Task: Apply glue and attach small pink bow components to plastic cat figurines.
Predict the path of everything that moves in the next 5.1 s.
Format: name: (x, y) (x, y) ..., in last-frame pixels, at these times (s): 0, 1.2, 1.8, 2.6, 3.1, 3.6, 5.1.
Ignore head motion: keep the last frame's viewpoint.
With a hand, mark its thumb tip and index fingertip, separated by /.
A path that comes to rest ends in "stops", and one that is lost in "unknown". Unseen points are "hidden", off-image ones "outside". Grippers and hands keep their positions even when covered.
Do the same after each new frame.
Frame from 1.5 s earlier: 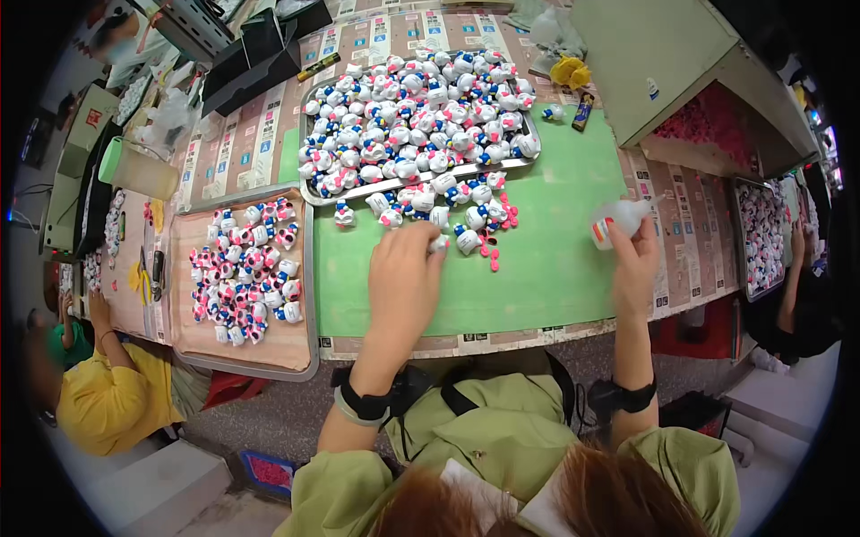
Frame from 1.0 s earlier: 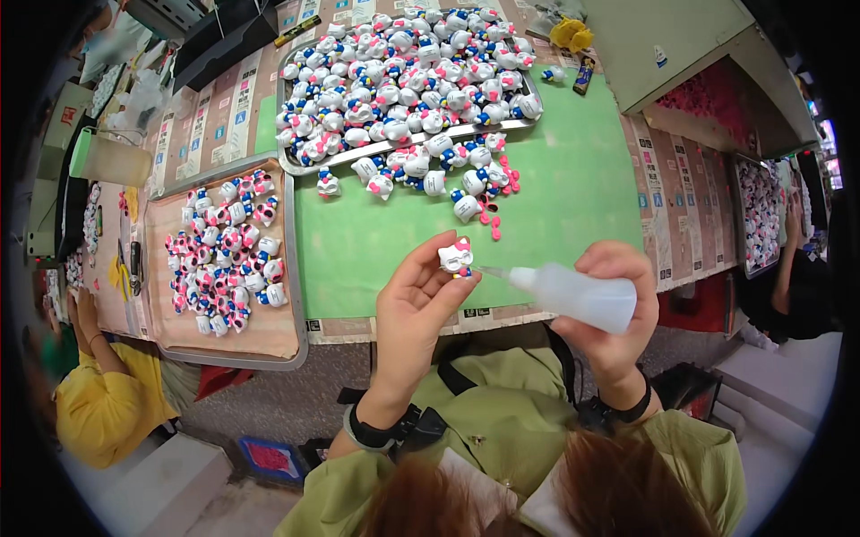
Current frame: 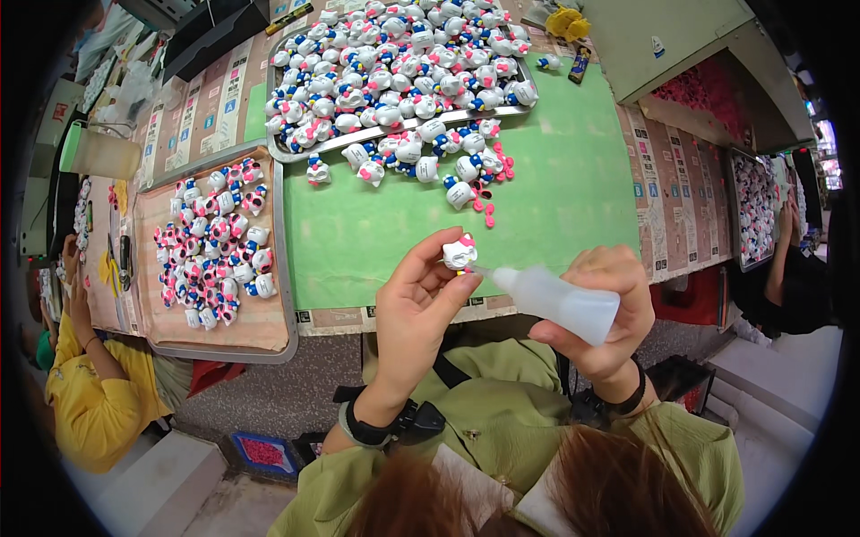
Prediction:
translucent glue bottle: (562, 301) (609, 181) (606, 174) stops
white cat figurine: (461, 254) (421, 242) (453, 257) (476, 259) (472, 258) (478, 263) (476, 270)
tiny pink sunglasses piece: (489, 215) (489, 215) (492, 211) (503, 225) (474, 260) hidden hidden
left hand: (472, 275)/(457, 230) (430, 260)/(416, 222) (461, 274)/(455, 238) (485, 278)/(478, 237) (481, 275)/(472, 237) (472, 282)/(471, 241) (460, 267)/(476, 244)
right hand: (523, 335)/(575, 280) (609, 182)/(632, 172) (502, 220)/(501, 212) (517, 240)/(509, 219) (506, 274)/(486, 247) (497, 275)/(488, 246) (486, 287)/(489, 259)

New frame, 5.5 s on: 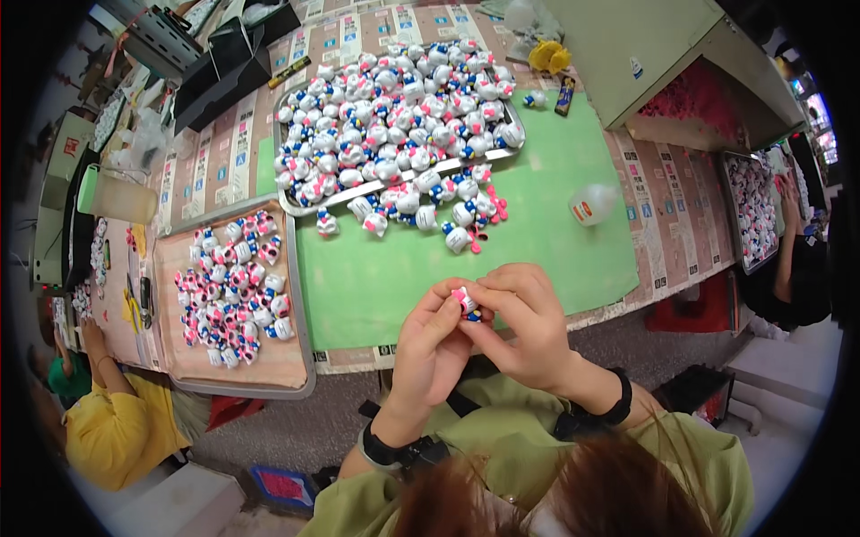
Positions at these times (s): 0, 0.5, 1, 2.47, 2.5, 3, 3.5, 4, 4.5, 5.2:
translucent glue bottle: (593, 204) (593, 204) (593, 204) (568, 324) (565, 328) (559, 329) (571, 324) (568, 323) (597, 196) (588, 197)
white cat figurine: (457, 238) (457, 238) (457, 238) (450, 285) (449, 286) (457, 289) (452, 289) (451, 293) (419, 284) (449, 291)
tiny pink sunglasses piece: hidden hidden hidden (471, 241) (471, 241) (471, 241) (471, 241) (471, 241) (471, 241) (475, 259)
left hand: (447, 297)/(469, 284) (440, 294)/(469, 292) (437, 296)/(448, 289) (455, 303)/(444, 266) (456, 303)/(445, 268) (462, 306)/(451, 270) (456, 306)/(448, 270) (452, 310)/(443, 270) (421, 297)/(411, 265) unknown
right hand: (476, 321)/(477, 289) (473, 320)/(481, 289) (469, 324)/(477, 287) (533, 361)/(586, 295) (531, 366)/(586, 300) (523, 366)/(575, 306) (537, 362)/(586, 298) (535, 358)/(586, 302) (590, 200)/(614, 191) (483, 247)/(477, 230)

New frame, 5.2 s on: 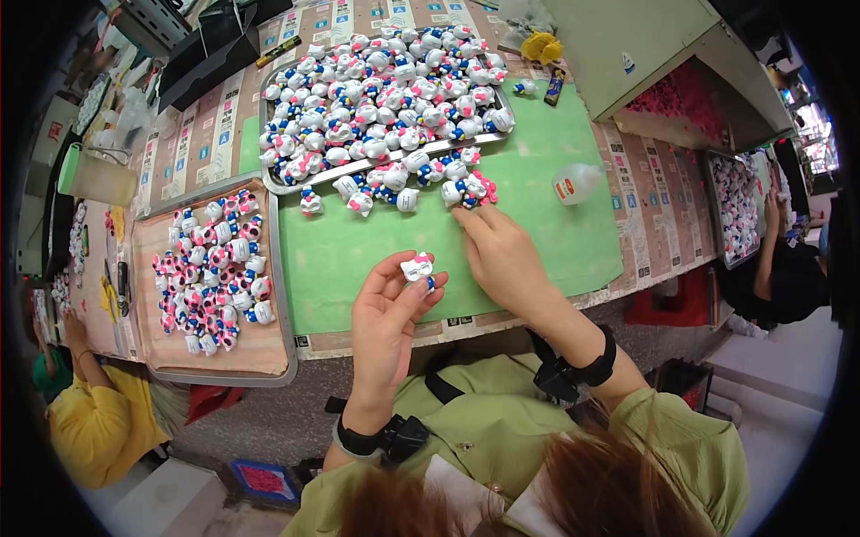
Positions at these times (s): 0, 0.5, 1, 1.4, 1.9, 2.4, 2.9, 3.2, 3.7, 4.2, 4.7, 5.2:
translucent glue bottle: (576, 184) (576, 184) (576, 184) (576, 184) (576, 184) (576, 184) (576, 184) (576, 184) (576, 184) (575, 181) (555, 257) (556, 306)
white cat figurine: (438, 272) (462, 277) (460, 275) (454, 274) (474, 300) (472, 302) (466, 285) (465, 298) (269, 272) hidden hidden hidden
white cat figurine: (406, 200) (406, 200) (406, 200) (406, 200) (406, 200) (406, 200) (406, 200) (406, 200) (406, 200) (401, 198) (429, 271) (436, 273)
tiny pink sunglasses piece: (464, 242) (467, 255) (467, 275) (455, 281) (459, 286) (464, 292) (469, 297) hidden hidden hidden hidden hidden
right hand: (470, 232)/(464, 215) (485, 263)/(483, 254) (491, 281)/(486, 272) (488, 296)/(474, 281) (486, 313)/(480, 285) (484, 313)/(478, 290) (477, 306)/(479, 269) (476, 315)/(478, 291) (505, 289)/(518, 243) (568, 192)/(580, 164) (554, 269)/(547, 222) (528, 342)/(575, 283)

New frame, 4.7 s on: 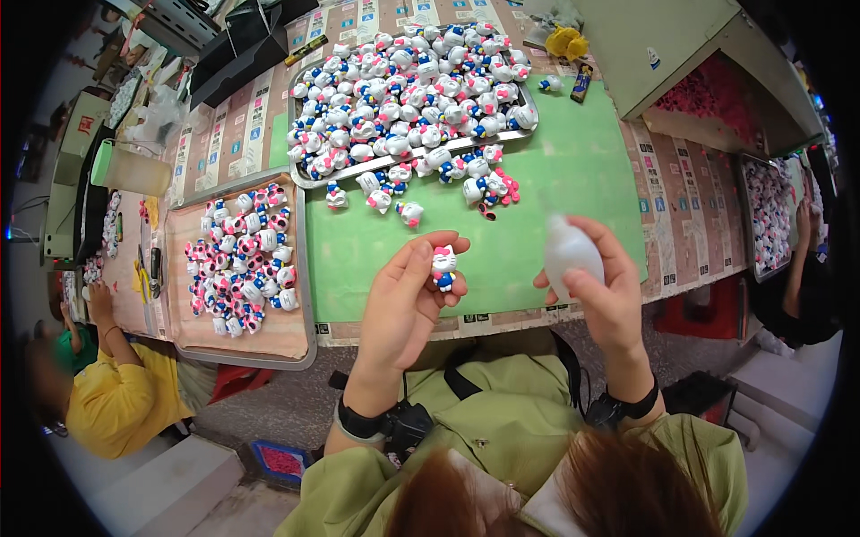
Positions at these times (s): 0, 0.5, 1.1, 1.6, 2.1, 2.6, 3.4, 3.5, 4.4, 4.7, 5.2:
translucent glue bottle: (571, 259) (560, 310) (551, 315) (560, 312) (560, 308) (610, 193) (597, 185) stops
white cat figurine: (443, 267) (450, 269) (459, 272) (456, 271) (454, 275) (429, 266) (428, 268) (431, 269) (493, 290) (483, 283) (476, 281)
tiny pink sunglasses piece: hidden hidden hidden hidden hidden hidden hidden hidden (490, 255) (496, 265) (475, 289)
left hand: (419, 245)/(453, 234) (457, 288)/(448, 248) (467, 294)/(458, 253) (463, 292)/(455, 252) (460, 293)/(454, 252) (437, 282)/(427, 245) (434, 283)/(427, 252) unknown
right hand: (569, 271)/(566, 222) (533, 344)/(584, 288) (521, 346)/(571, 294) (528, 342)/(579, 292) (530, 337)/(583, 289) (606, 204)/(627, 191) (533, 232)/(520, 209) (536, 235)/(525, 212) (511, 268)/(507, 254) (519, 277)/(513, 261) (512, 300)/(499, 273)

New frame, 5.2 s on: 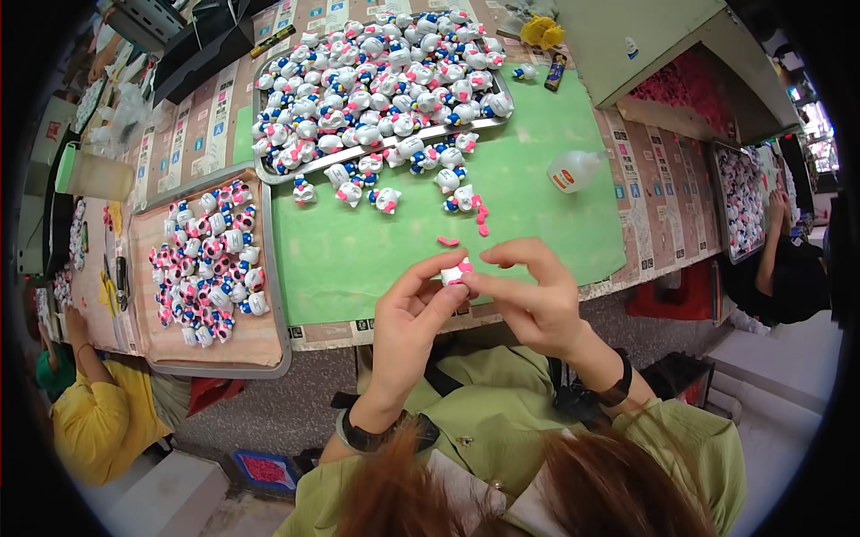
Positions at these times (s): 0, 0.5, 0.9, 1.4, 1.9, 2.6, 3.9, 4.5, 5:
white cat figurine: (457, 274) (472, 290) (474, 295) (463, 276) (457, 279) (457, 275) (459, 285) (459, 283) (466, 285)
left hand: (460, 292)/(456, 253) (471, 307)/(466, 275) (473, 311)/(470, 282) (453, 293)/(450, 246) (440, 282)/(452, 253) (450, 288)/(449, 263) (455, 297)/(460, 278) (451, 293)/(454, 274) (458, 292)/(462, 274)
right hand: (494, 292)/(480, 265) (488, 297)/(485, 281) (487, 303)/(488, 288) (479, 299)/(475, 256) (469, 302)/(469, 262) (481, 290)/(472, 260) (474, 295)/(467, 282) (472, 296)/(469, 281) (479, 294)/(476, 279)

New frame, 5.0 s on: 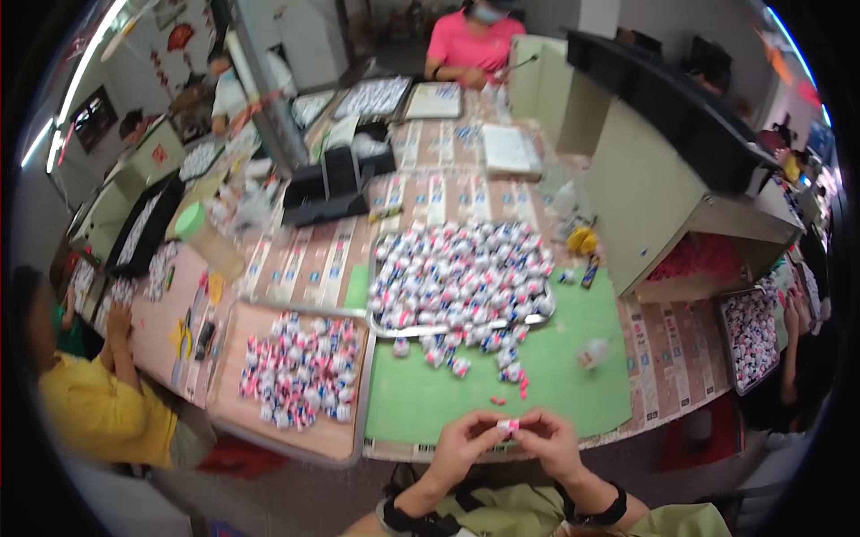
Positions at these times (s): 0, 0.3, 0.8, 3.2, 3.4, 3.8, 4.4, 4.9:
translucent glue bottle: (593, 354) (593, 354) (593, 354) (593, 354) (593, 354) (593, 354) (597, 357) (557, 417)
white cat figurine: (508, 427) (504, 427) (503, 425) (345, 408) stops
white cat figurine: (511, 372) (511, 372) (511, 372) (511, 372) (511, 372) (515, 373) (480, 396) (488, 420)

